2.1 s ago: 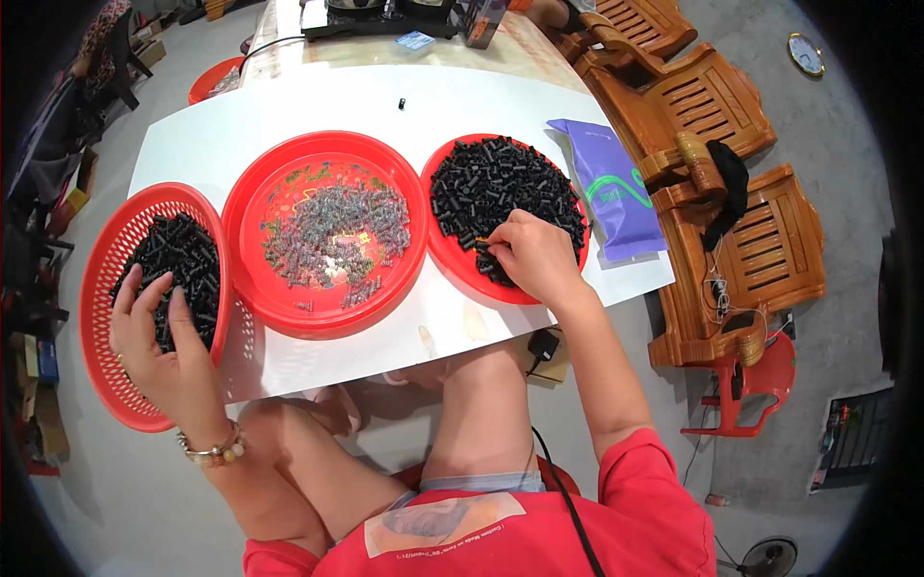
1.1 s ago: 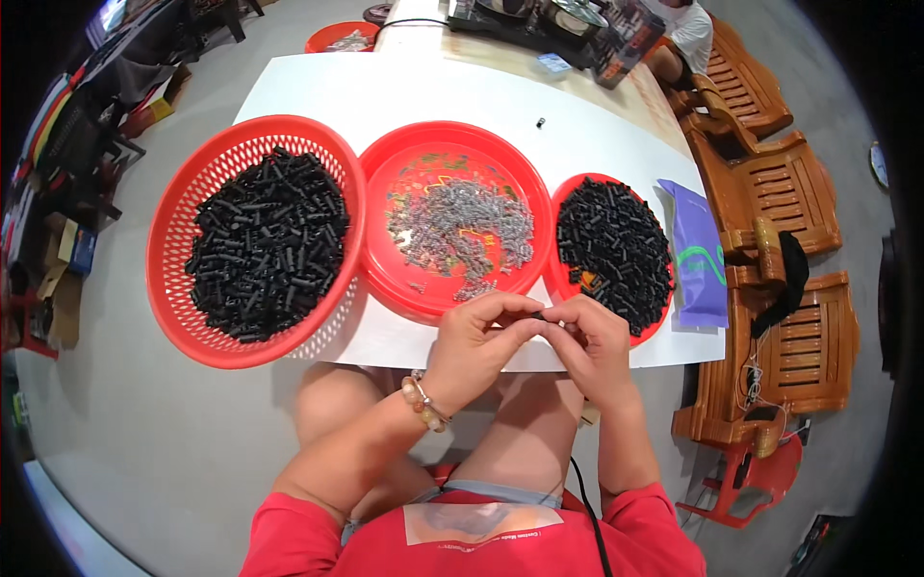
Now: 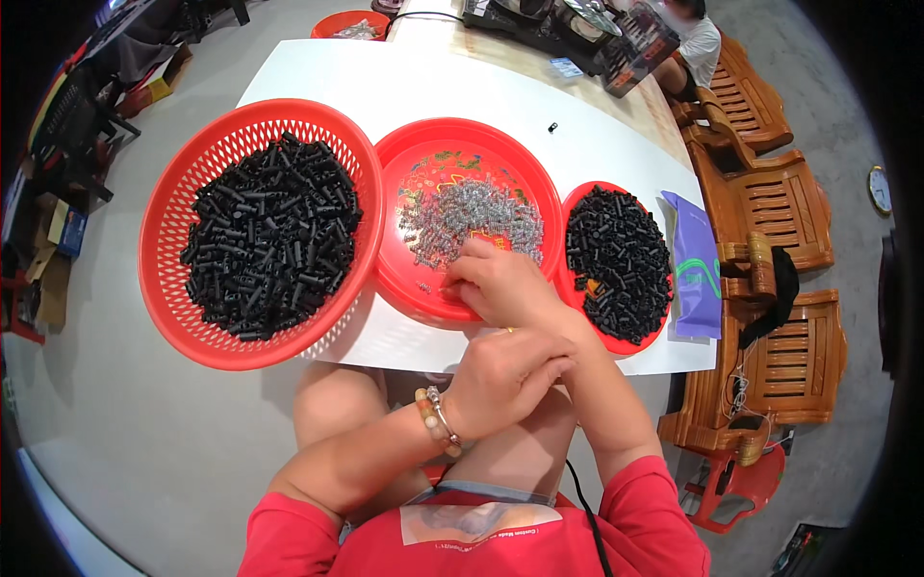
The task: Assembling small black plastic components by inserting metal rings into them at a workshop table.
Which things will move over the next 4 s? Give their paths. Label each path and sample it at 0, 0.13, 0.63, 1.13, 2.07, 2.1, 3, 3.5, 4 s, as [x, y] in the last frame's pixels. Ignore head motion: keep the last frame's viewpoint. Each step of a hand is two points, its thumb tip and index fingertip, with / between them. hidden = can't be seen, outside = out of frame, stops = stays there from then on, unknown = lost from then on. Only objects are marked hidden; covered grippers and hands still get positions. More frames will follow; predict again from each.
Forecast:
small black plastic tube: hidden hidden [512, 295] [511, 318] [517, 308] [519, 306] [528, 313] [531, 316] [537, 320]
small black plastic cap: hidden hidden hidden hidden [591, 277] [591, 277] [534, 324] [534, 329] [539, 334]
left hand: [562, 360]/[566, 347] [540, 327]/[544, 319] [498, 284]/[505, 278] [501, 302]/[509, 301] [504, 292]/[512, 298] [505, 292]/[513, 297] [518, 296]/[519, 297] [522, 304]/[526, 297] [528, 318]/[536, 303]
right hand: [464, 286]/[458, 280] [493, 280]/[496, 272] [527, 316]/[535, 307] [535, 329]/[554, 322] [590, 281]/[592, 275] [592, 282]/[595, 276] [526, 338]/[543, 331] [525, 339]/[546, 338] [528, 344]/[549, 344]

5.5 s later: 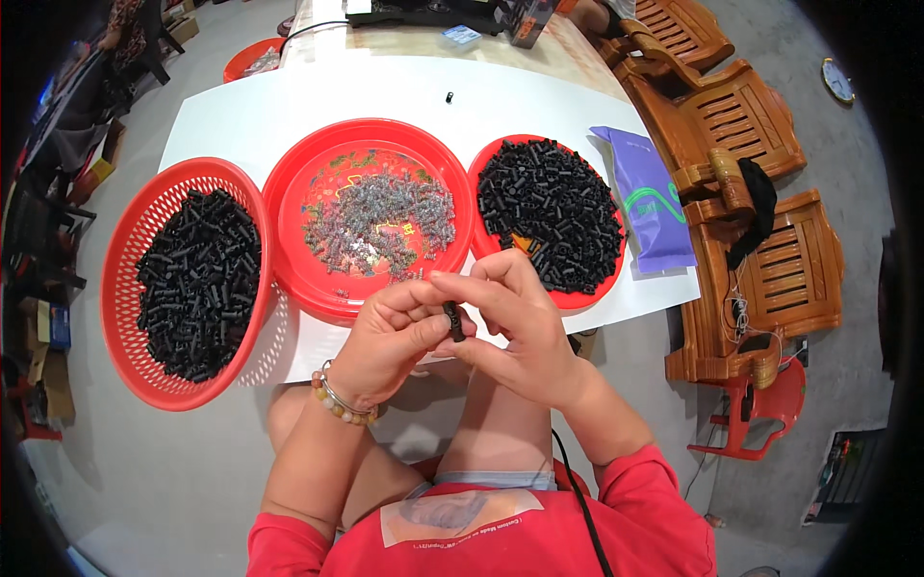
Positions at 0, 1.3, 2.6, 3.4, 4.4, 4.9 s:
small black plastic tube: [450, 312] [464, 333] hidden hidden hidden hidden
small black plastic tube: hidden hidden hidden [507, 257] [350, 253] [350, 250]
left hand: [441, 322]/[456, 284] [461, 335]/[460, 248] [392, 300]/[403, 286] [483, 313]/[483, 289] [334, 247]/[342, 232] [337, 244]/[341, 230]
right hand: [451, 345]/[442, 288] [448, 369]/[450, 312] [534, 252]/[534, 247] [512, 267]/[510, 257] [438, 257]/[434, 253] [431, 258]/[432, 253]

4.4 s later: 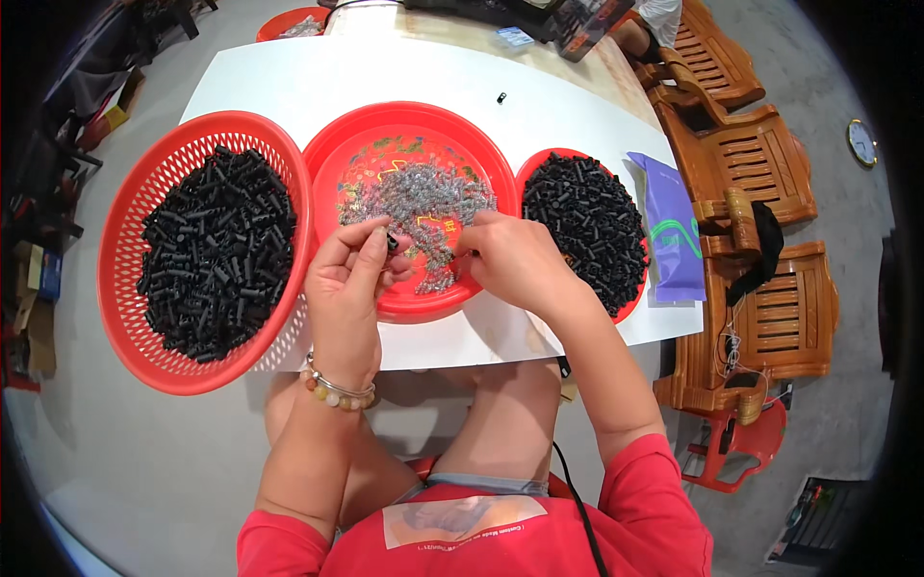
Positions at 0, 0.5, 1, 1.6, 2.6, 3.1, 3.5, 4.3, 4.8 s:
small black plastic tube: [391, 242] [391, 239] [395, 238] [434, 250] [428, 247] [443, 257] [448, 266] [459, 310] [400, 280]
small black plastic cap: hidden hidden hidden hidden [461, 276] [454, 274] [451, 281] [462, 318] [404, 297]
left hand: [376, 234]/[385, 219] [379, 231]/[383, 217] [382, 228]/[388, 216] [414, 242]/[426, 227] [408, 246]/[423, 224] [421, 254]/[437, 234] [428, 262]/[442, 239] [453, 307]/[435, 205] [380, 285]/[385, 238]
right hand: [472, 259]/[467, 253] [463, 258]/[464, 252] [468, 261]/[469, 253] [460, 269]/[467, 262] [459, 287]/[464, 252] [450, 288]/[460, 274] [451, 291]/[464, 282] [453, 330]/[454, 286] [567, 266]/[569, 231]

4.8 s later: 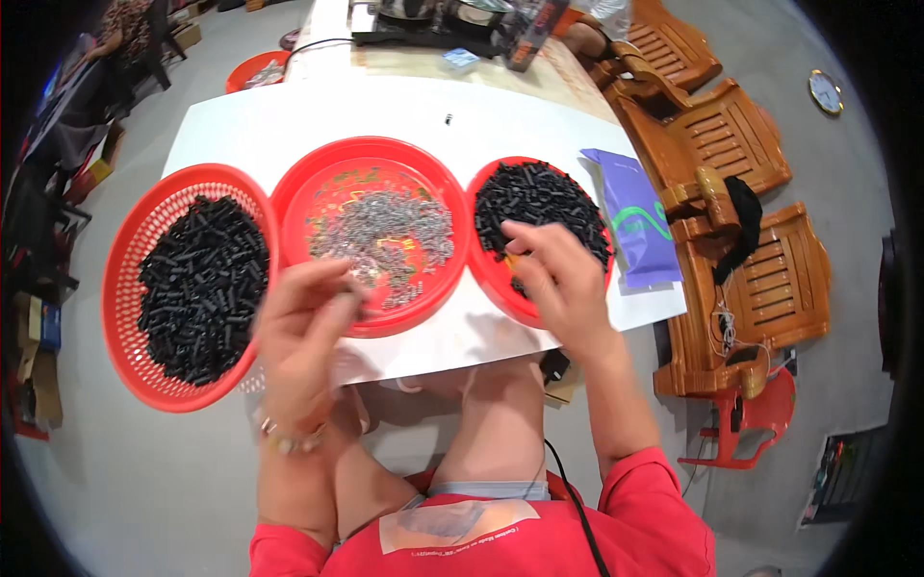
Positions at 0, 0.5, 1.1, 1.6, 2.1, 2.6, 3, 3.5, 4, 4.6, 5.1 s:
small black plastic tube: hidden hidden hidden [476, 300] hidden hidden hidden hidden hidden hidden [391, 296]
left hand: [337, 299]/[337, 258] [240, 280]/[236, 252] [470, 330]/[475, 317] [478, 316]/[477, 283] [491, 348]/[497, 321] [488, 344]/[491, 313] [490, 347]/[494, 316] [486, 345]/[492, 311] [490, 342]/[490, 311] [465, 316]/[466, 302] [411, 283]/[420, 275]
right hand: [516, 264]/[513, 230] [532, 263]/[536, 257] [531, 263]/[535, 262] [489, 291]/[485, 292] [416, 282]/[410, 274] [397, 287]/[395, 278] [396, 283]/[391, 276] [398, 289]/[394, 281] [397, 292]/[390, 286] [408, 277]/[399, 270] [433, 273]/[435, 260]

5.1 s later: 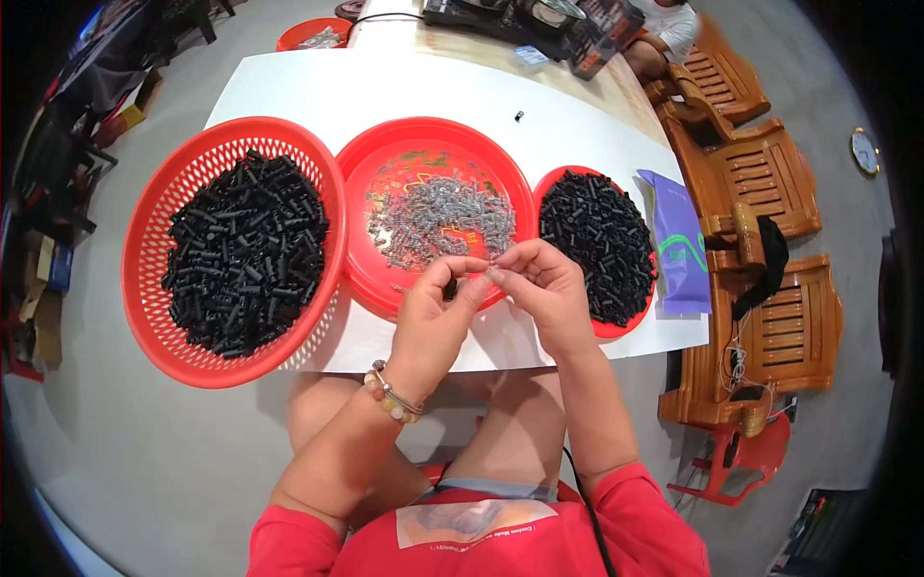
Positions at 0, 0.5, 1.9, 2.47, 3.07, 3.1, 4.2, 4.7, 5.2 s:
small black plastic tube: [450, 288] [460, 312] hidden hidden hidden hidden [493, 300] [500, 301] [503, 306]
small metal spring: [491, 265] [505, 295] [516, 295] [506, 288] [519, 305] [518, 305] hidden [506, 311] hidden
left hand: [475, 279]/[482, 272] [496, 294]/[493, 295] [506, 297]/[506, 298] [498, 284]/[503, 293] [511, 299]/[513, 310] [511, 299]/[512, 311] [486, 284]/[499, 254] [495, 293]/[496, 258] [499, 300]/[510, 281]
right hand: [497, 272]/[501, 260] [519, 297]/[520, 266] [530, 305]/[529, 303] [517, 308]/[520, 305] [530, 309]/[524, 298] [529, 308]/[524, 299] [499, 326]/[506, 317] [514, 320]/[521, 311] [517, 323]/[527, 310]

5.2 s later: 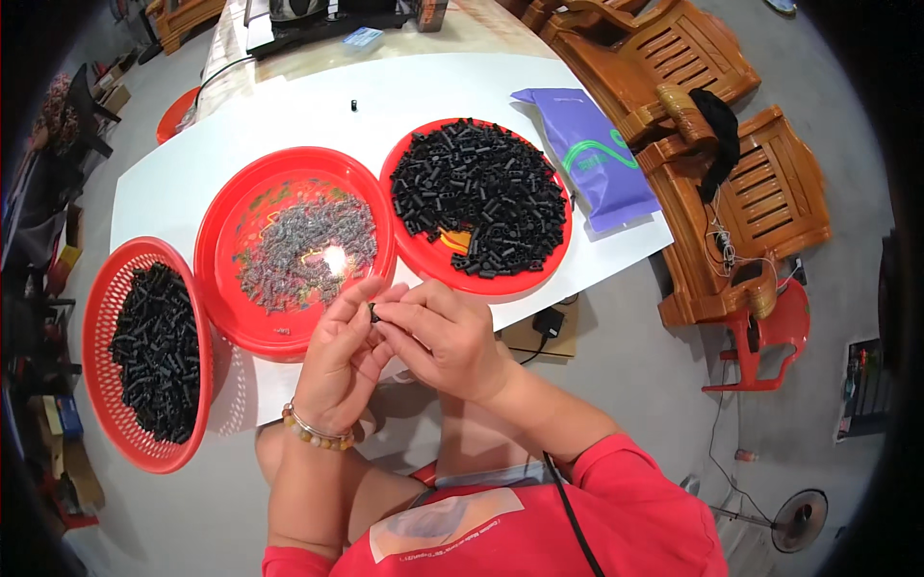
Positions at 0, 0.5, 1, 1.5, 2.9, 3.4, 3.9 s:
small black plastic tube: [374, 312] [359, 312] [354, 306] [367, 303] [378, 334] [386, 342] [351, 337]
small black plastic cap: hidden hidden hidden [383, 318] [382, 349] [388, 350] [359, 353]
left hand: [363, 309]/[374, 282] [338, 308]/[349, 293] [330, 305]/[341, 288] [344, 304]/[349, 288] [362, 329]/[344, 280] [373, 341]/[359, 282] [336, 326]/[331, 293]
right hand: [389, 325]/[388, 309] [476, 229]/[476, 228] [469, 235]/[470, 229] [394, 334]/[395, 320] [375, 366]/[359, 311] [381, 362]/[370, 321] [432, 320]/[426, 267]

